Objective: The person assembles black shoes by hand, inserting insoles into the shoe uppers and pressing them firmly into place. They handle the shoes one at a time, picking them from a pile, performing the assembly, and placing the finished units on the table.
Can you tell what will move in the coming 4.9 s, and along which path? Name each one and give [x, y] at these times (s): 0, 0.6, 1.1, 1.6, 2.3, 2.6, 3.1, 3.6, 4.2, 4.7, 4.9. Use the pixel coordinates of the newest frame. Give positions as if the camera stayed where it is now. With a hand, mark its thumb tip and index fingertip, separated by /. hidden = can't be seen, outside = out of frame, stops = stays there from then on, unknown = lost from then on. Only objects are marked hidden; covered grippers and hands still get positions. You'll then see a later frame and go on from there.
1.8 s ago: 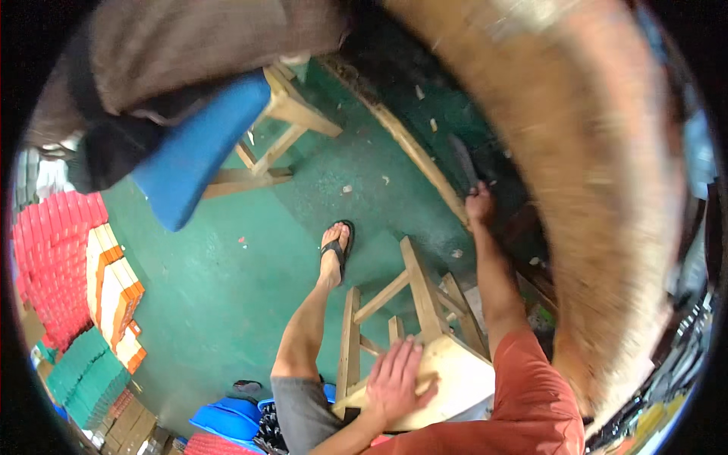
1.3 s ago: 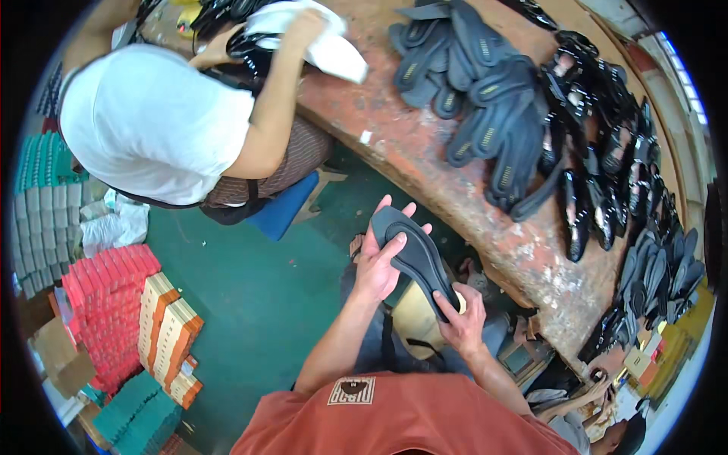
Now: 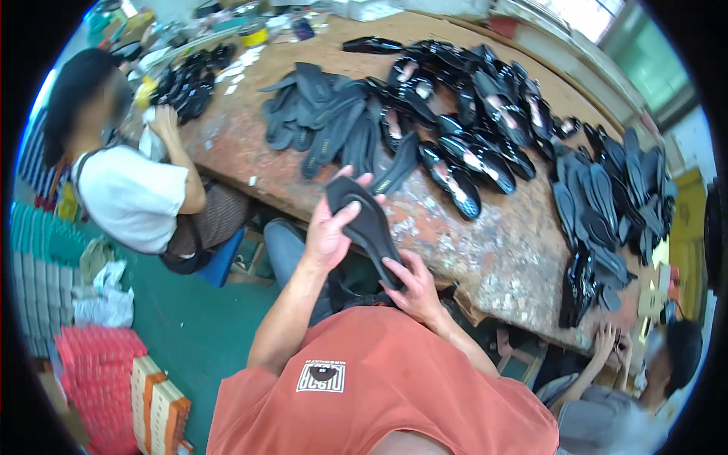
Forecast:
dark gray insole: [366, 227] [372, 214] [353, 191] [305, 170] [295, 162] [295, 161] [294, 161] [293, 159] stops
left hand: [359, 204]/[350, 170] [360, 194]/[352, 175] [345, 169]/[339, 149] [296, 145]/[293, 132] [287, 138]/[286, 125] [287, 136]/[285, 123] [287, 137]/[285, 122] [285, 134]/[285, 120] stops
right hand: [386, 285]/[386, 259] [453, 233]/[486, 210] [443, 226]/[472, 210] stops

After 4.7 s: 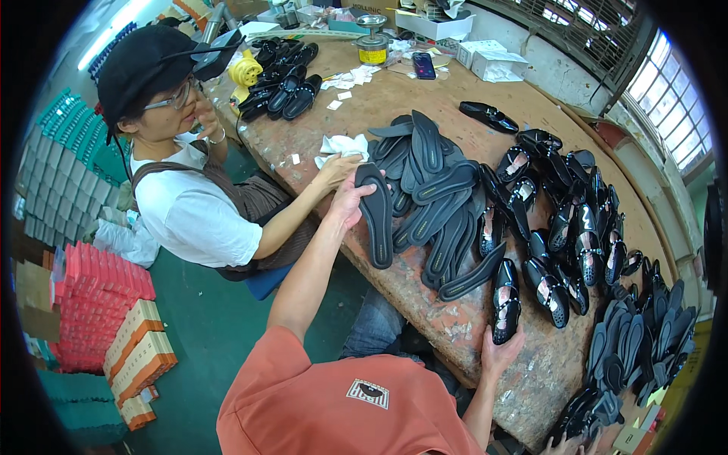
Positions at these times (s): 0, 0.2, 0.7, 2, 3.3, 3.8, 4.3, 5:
dark gray insole: [377, 215] [376, 214] [374, 215] [401, 227] [386, 311] [326, 318] [301, 353] [334, 358]
left hand: [377, 187]/[379, 170] [378, 187]/[379, 171] [379, 189]/[380, 171] [402, 238]/[397, 207] [324, 297]/[331, 286] [324, 334]/[317, 324] [295, 357]/[290, 359] [323, 361]/[322, 360]
right hand: [491, 328]/[519, 321] [491, 328]/[520, 323] [490, 327]/[518, 322] [490, 327]/[519, 322] [408, 331]/[401, 326] [345, 331]/[340, 324] [389, 275]/[391, 258] [398, 281]/[403, 254]

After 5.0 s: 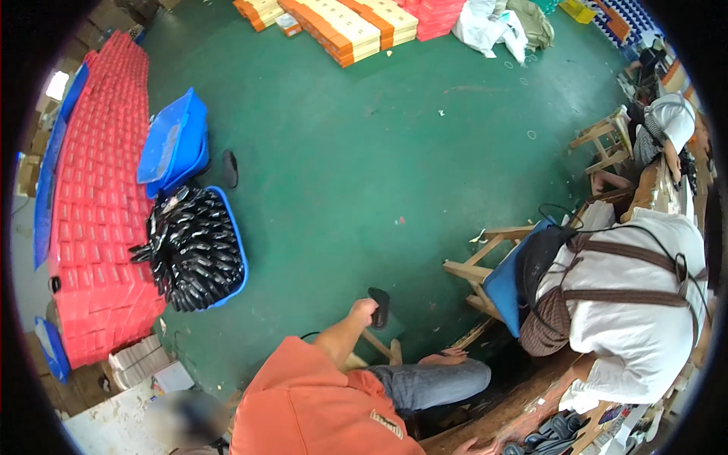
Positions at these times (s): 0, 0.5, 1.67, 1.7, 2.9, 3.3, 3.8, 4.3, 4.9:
dark gray insole: [379, 307] hidden [500, 121] stops
left hand: [376, 297]/[377, 294] [373, 49]/[355, 59] [456, 438]/[473, 435] [453, 445]/[472, 443] outside outside [445, 452]/[455, 447] stops
right hand: [478, 435]/[498, 438] [469, 436]/[487, 445] outside outside outside outside outside outside outside

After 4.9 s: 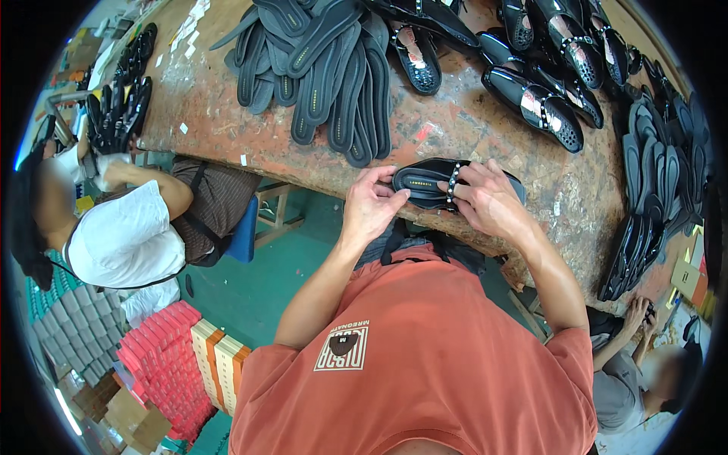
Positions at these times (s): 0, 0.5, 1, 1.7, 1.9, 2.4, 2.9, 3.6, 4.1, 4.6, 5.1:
glossy black shoe with studded strap: [453, 185] [459, 188] [467, 187] [466, 184] [463, 187] [463, 185] [445, 171] [435, 180] [208, 108] [208, 115] [208, 115]
dark gray insole: [444, 183] [454, 188] [474, 187] [468, 185] [463, 182] [451, 176] [439, 169] hidden hidden hidden [214, 119]
bunch of glossy black shoes: [631, 254] [631, 254] [631, 254] [631, 254] [631, 254] [631, 254] [631, 254] [631, 254] [631, 254] [628, 252] [557, 113]
left hand: [404, 193]/[392, 170] [411, 185]/[406, 172] [416, 216]/[457, 191] [411, 218]/[448, 190] [416, 228]/[464, 200] [452, 219]/[480, 192] [417, 192]/[420, 135] [391, 159]/[396, 138] [209, 113]/[205, 122] [438, 167]/[441, 136] [289, 87]/[258, 73]
right hand: [461, 203]/[444, 188] [458, 202]/[443, 186] [475, 201]/[483, 194] [470, 211]/[475, 187] [475, 216]/[488, 162] [474, 212]/[492, 151] [475, 211]/[482, 176] [483, 226]/[482, 199] [565, 260]/[595, 271] [600, 276]/[626, 278] [563, 203]/[601, 176]

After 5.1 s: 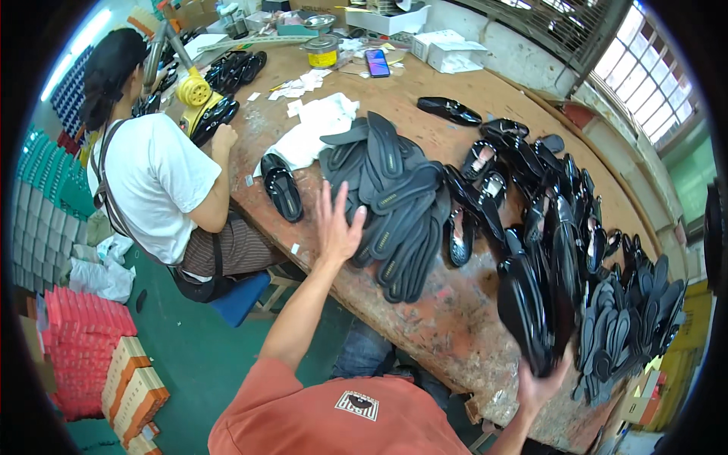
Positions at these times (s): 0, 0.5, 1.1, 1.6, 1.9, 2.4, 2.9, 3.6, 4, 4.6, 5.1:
bunch of glossy black shoes: [538, 298] [384, 88] [395, 99] [395, 99] [395, 99] hidden hidden hidden hidden hidden hidden
dark gray insole: [407, 189] [407, 189] [424, 186] [511, 328] [477, 339] [510, 350] [439, 340] [440, 339] [461, 342] [460, 335] [452, 338]
glossy black shoe with studded strap: [475, 205] [475, 205] [475, 205] [475, 205] [468, 193] [454, 341] [445, 339] stops
left hand: [362, 213]/[344, 186] [379, 238]/[369, 205] [388, 233]/[382, 205] [446, 244]/[441, 227] [469, 200]/[450, 182] [437, 323]/[443, 317] [398, 330]/[400, 318] [409, 333]/[404, 319] [409, 360]/[440, 346] stops
right hand: [525, 357]/[557, 339] [391, 117]/[396, 89] [425, 201]/[413, 183] [496, 339]/[511, 321] [472, 358]/[485, 344] [502, 372]/[513, 362] [451, 352]/[447, 341] [445, 352]/[442, 344] [483, 349]/[484, 346] [455, 350]/[460, 334] [452, 359]/[456, 333]

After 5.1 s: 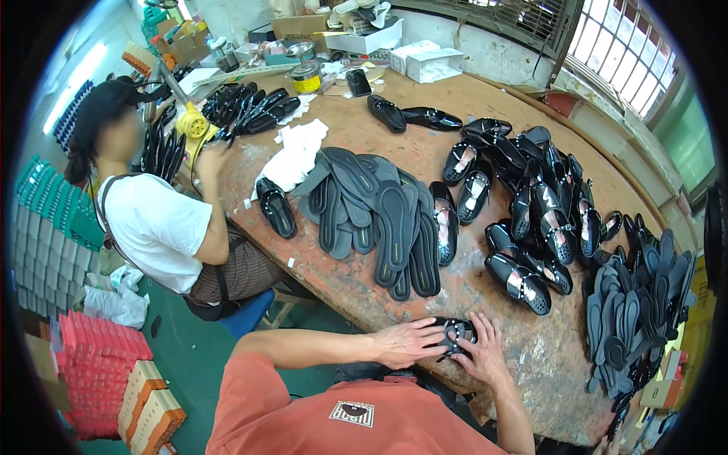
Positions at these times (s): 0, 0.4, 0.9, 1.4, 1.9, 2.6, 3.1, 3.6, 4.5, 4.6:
dark gray insole: [450, 337] hidden hidden hidden [434, 347] [355, 263] [304, 203] stops
glossy black shoe with studded strap: [448, 337] [450, 337] [446, 336] [480, 328] [443, 348] [301, 197] stops
dark gray insole: hidden hidden hidden hidden [387, 225] [373, 162] [445, 187] [431, 228] [484, 304] [494, 345]
left hand: [410, 360]/[443, 344] [435, 376]/[469, 338] [439, 369]/[462, 339] [469, 341]/[492, 304] [419, 335]/[424, 325] [354, 215]/[334, 195] [420, 222]/[416, 222] [420, 245]/[424, 247] [404, 225]/[397, 217] [445, 250]/[436, 250]
right hand: [454, 359]/[455, 331] [455, 359]/[473, 316] [454, 357]/[471, 316] [472, 358]/[478, 344] [436, 263]/[418, 251] [412, 225]/[398, 220] [443, 229]/[437, 220] [428, 249]/[444, 233] [493, 328]/[489, 306] [506, 362]/[507, 345]

